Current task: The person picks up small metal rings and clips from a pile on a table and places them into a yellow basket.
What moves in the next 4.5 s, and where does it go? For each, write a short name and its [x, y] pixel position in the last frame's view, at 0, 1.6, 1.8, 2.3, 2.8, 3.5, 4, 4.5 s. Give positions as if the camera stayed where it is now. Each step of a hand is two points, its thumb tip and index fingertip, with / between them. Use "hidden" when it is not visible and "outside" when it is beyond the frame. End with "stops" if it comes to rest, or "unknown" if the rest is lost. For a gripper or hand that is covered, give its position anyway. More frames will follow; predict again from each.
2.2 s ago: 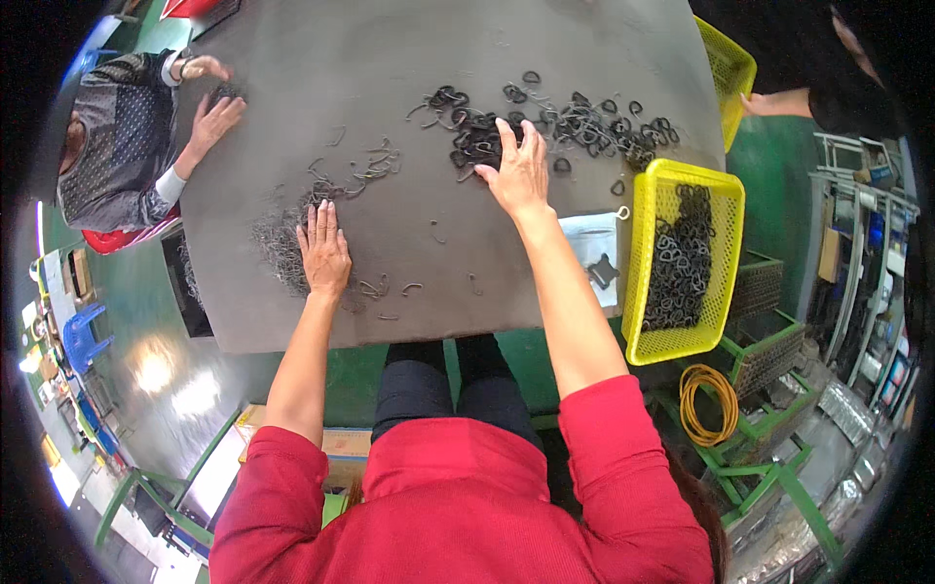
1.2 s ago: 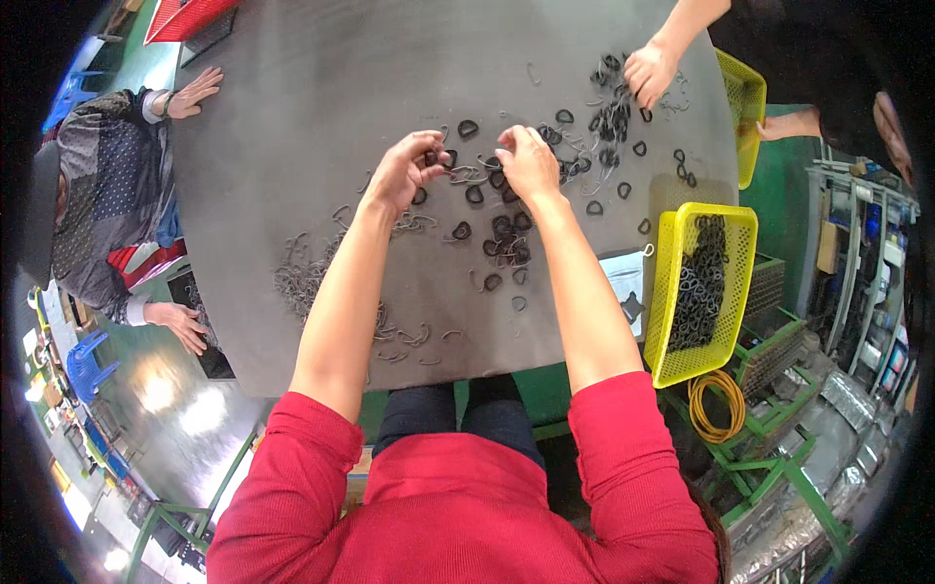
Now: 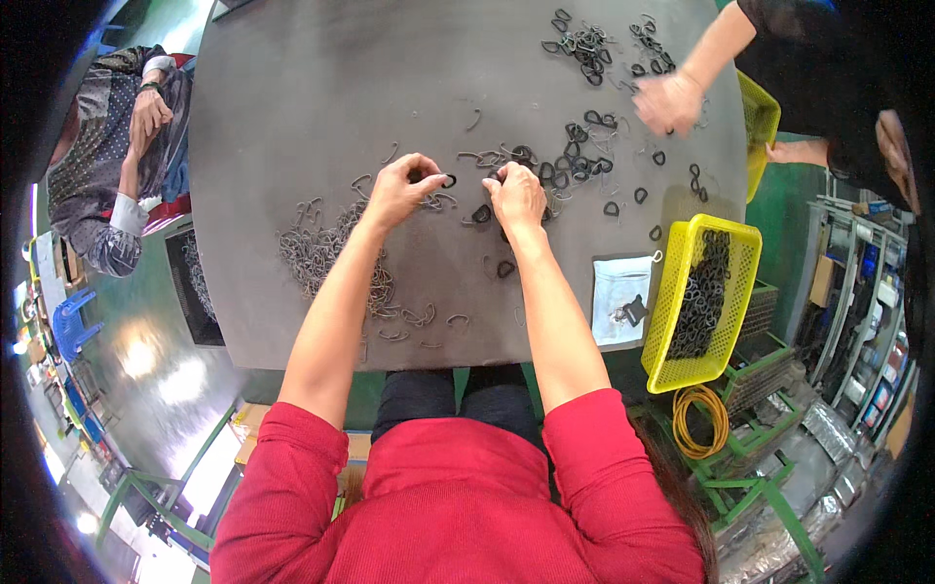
left hand: [433, 178]/[426, 168] [498, 162]/[500, 162] [516, 181]/[502, 167] [525, 181]/[514, 176] [602, 218]/[586, 213] [502, 206]/[501, 192] [457, 211]/[452, 205] [475, 230]/[458, 224]
right hand: [485, 183]/[503, 178] [573, 176]/[568, 175] [534, 169]/[545, 156] [549, 178]/[562, 174] [674, 254]/[679, 259] [545, 219]/[560, 203] [571, 220]/[575, 212] [544, 234]/[546, 237]

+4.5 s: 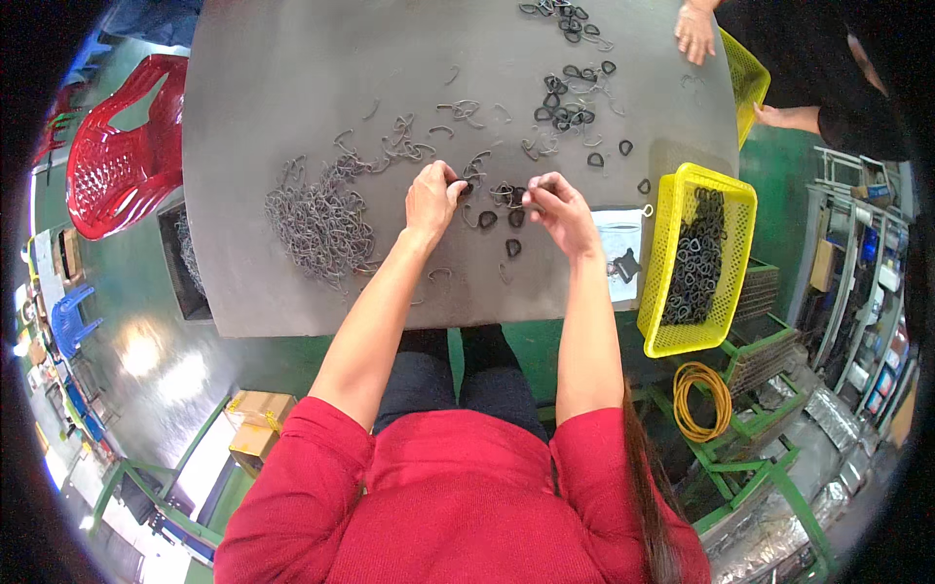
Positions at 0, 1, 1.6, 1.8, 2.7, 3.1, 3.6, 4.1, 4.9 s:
black D-ring: [486, 219] [437, 211] [448, 231] hidden hidden hidden hidden hidden hidden
left hand: [464, 183]/[447, 177] [446, 215]/[431, 203] [452, 202]/[466, 200] [499, 190]/[496, 179] [442, 186]/[440, 182] [472, 243]/[462, 225] [669, 278]/[666, 262] [528, 173]/[524, 136] [475, 138]/[475, 100]
right hand: [532, 181]/[535, 186] [511, 184]/[526, 177] [510, 211]/[522, 204] [515, 223]/[529, 220] [512, 243]/[526, 235] [510, 247]/[523, 244] [693, 267]/[695, 272] [713, 295]/[722, 289] [589, 154]/[629, 142]

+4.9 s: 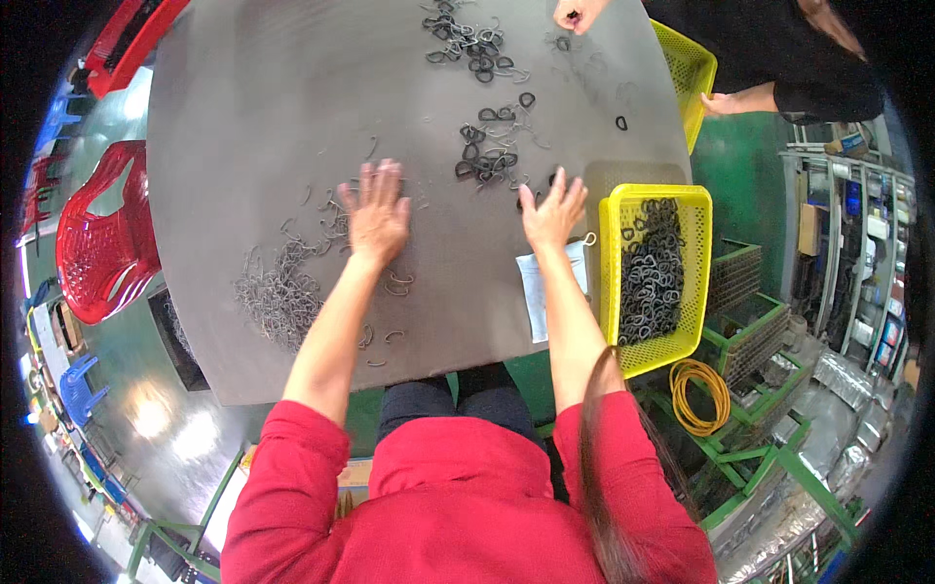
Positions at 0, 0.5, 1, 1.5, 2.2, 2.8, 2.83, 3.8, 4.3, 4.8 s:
black D-ring: [523, 201] [485, 192] [520, 202] hidden hidden hidden hidden hidden hidden hidden
black D-ring: [554, 180] [554, 180] [554, 180] [515, 178] hidden hidden hidden hidden hidden hidden
black D-ring: hidden [377, 148] [377, 148] [377, 148] [383, 152] [393, 178] [390, 181] hidden hidden hidden
black D-ring: hidden [410, 217] [410, 217] [410, 217] [410, 217] [410, 217] [410, 217] [421, 234] hidden hidden
black D-ring: hidden [447, 197] [447, 197] [447, 197] [447, 197] [447, 197] [447, 197] [447, 197] [443, 195] [463, 215]
left hand: [406, 202]/[398, 165] [437, 145]/[432, 121] [427, 131]/[430, 125] [433, 177]/[418, 171] [375, 147]/[365, 147] [381, 179]/[377, 181] [377, 180]/[376, 184] [413, 231]/[405, 229] [429, 223]/[417, 215] [442, 239]/[428, 226]
right hand: [521, 192]/[561, 170] [472, 198]/[475, 191] [520, 212]/[529, 198] [511, 183]/[527, 175] [471, 144]/[484, 140] [474, 209]/[490, 203] [475, 208]/[492, 202] [466, 208]/[486, 198] [452, 197]/[459, 188] [443, 193]/[443, 191]

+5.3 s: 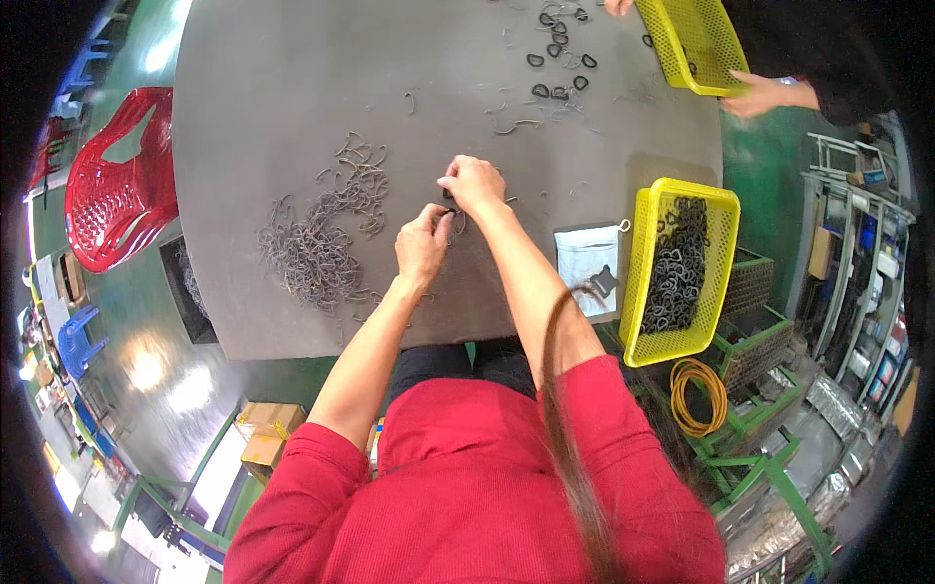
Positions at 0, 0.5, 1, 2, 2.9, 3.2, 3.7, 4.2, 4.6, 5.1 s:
black D-ring: [446, 215] [410, 221] hidden hidden hidden hidden hidden hidden hidden hidden
black D-ring: hidden hidden hidden hidden [408, 132] [408, 132] [412, 146] [410, 147] [413, 150] [392, 161]
black D-ring: hidden hidden hidden hidden [468, 37] [467, 65] [467, 65] [467, 65] [467, 65] [445, 94]
black D-ring: hidden hidden hidden hidden [579, 80] [579, 80] [579, 72] [556, 136] hidden hidden
left hand: [450, 213]/[442, 211] [417, 216]/[419, 221] [687, 236]/[693, 212] [497, 150]/[500, 119] [376, 175]/[365, 145] [378, 155]/[375, 143] [417, 127]/[409, 126] [471, 147]/[467, 137] [412, 145]/[396, 140] [398, 137]/[400, 151]
right hand: [443, 177]/[451, 175] [450, 191]/[467, 185] [689, 276]/[703, 275] [558, 145]/[559, 133] [491, 108]/[487, 95] [519, 115]/[525, 108] [564, 94]/[572, 78] [553, 130]/[553, 126] [497, 148]/[505, 137] [456, 117]/[472, 109]

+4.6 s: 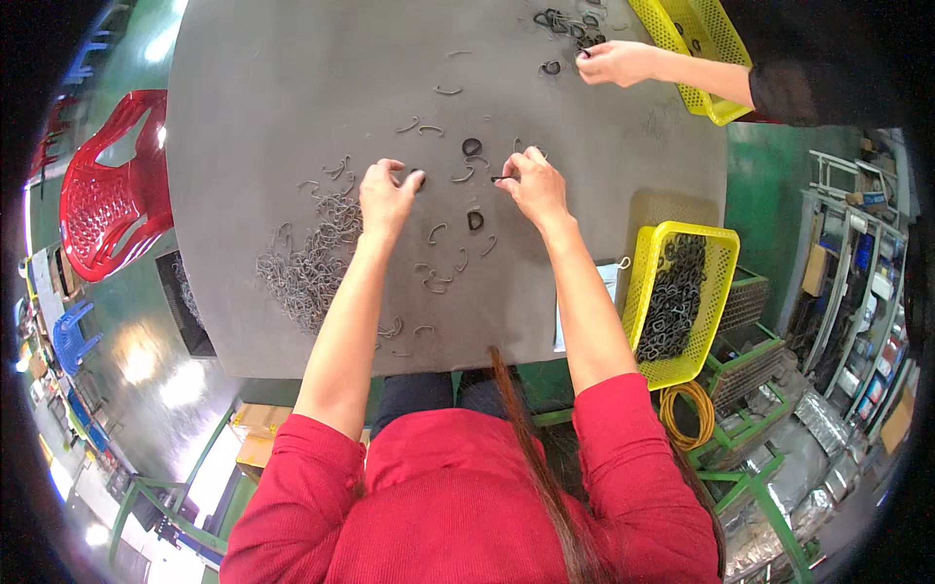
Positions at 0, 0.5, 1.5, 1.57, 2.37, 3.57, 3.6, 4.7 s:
black D-ring: [416, 181] [397, 201] hidden hidden hidden hidden hidden hidden
black D-ring: [475, 220] [475, 220] [628, 267] [655, 281] hidden hidden hidden hidden
black D-ring: hidden hidden hidden hidden hidden [497, 106] [486, 114] [454, 145]
left hand: [416, 176]/[400, 170] [403, 177]/[405, 191] [602, 262]/[595, 249] [650, 284]/[646, 269] [642, 134]/[647, 107] [375, 191]/[360, 161] [375, 191]/[359, 161] unknown
right hand: [502, 183]/[511, 172] [462, 147]/[478, 140] [659, 277]/[660, 281] [674, 292]/[674, 299] [677, 323]/[681, 316] [512, 96]/[521, 72] [517, 90]/[526, 67] [458, 145]/[467, 139]

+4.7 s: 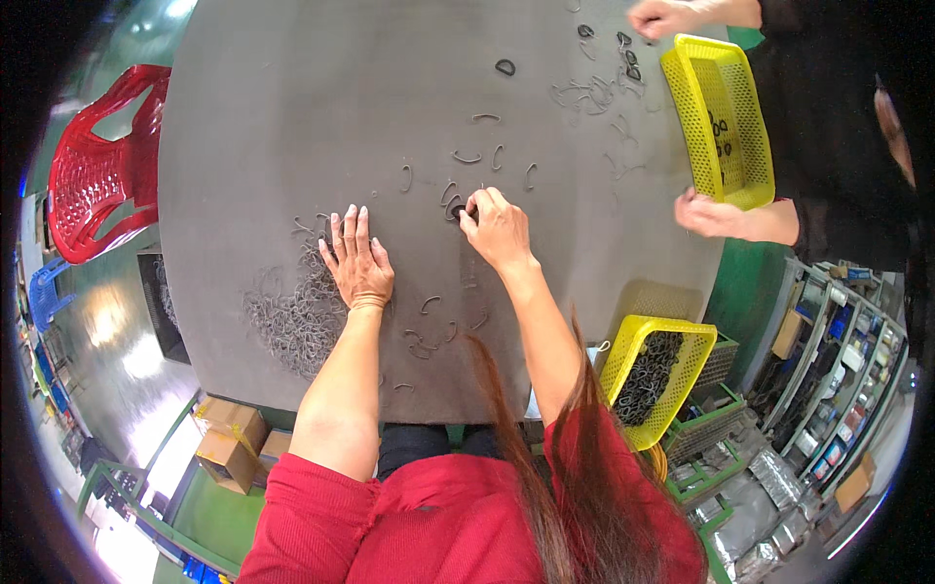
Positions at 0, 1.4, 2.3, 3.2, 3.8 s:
right hand: [464, 212]/[474, 208] [492, 72]/[518, 65] [650, 264]/[656, 255] [587, 154]/[626, 142] [607, 47]/[635, 40]

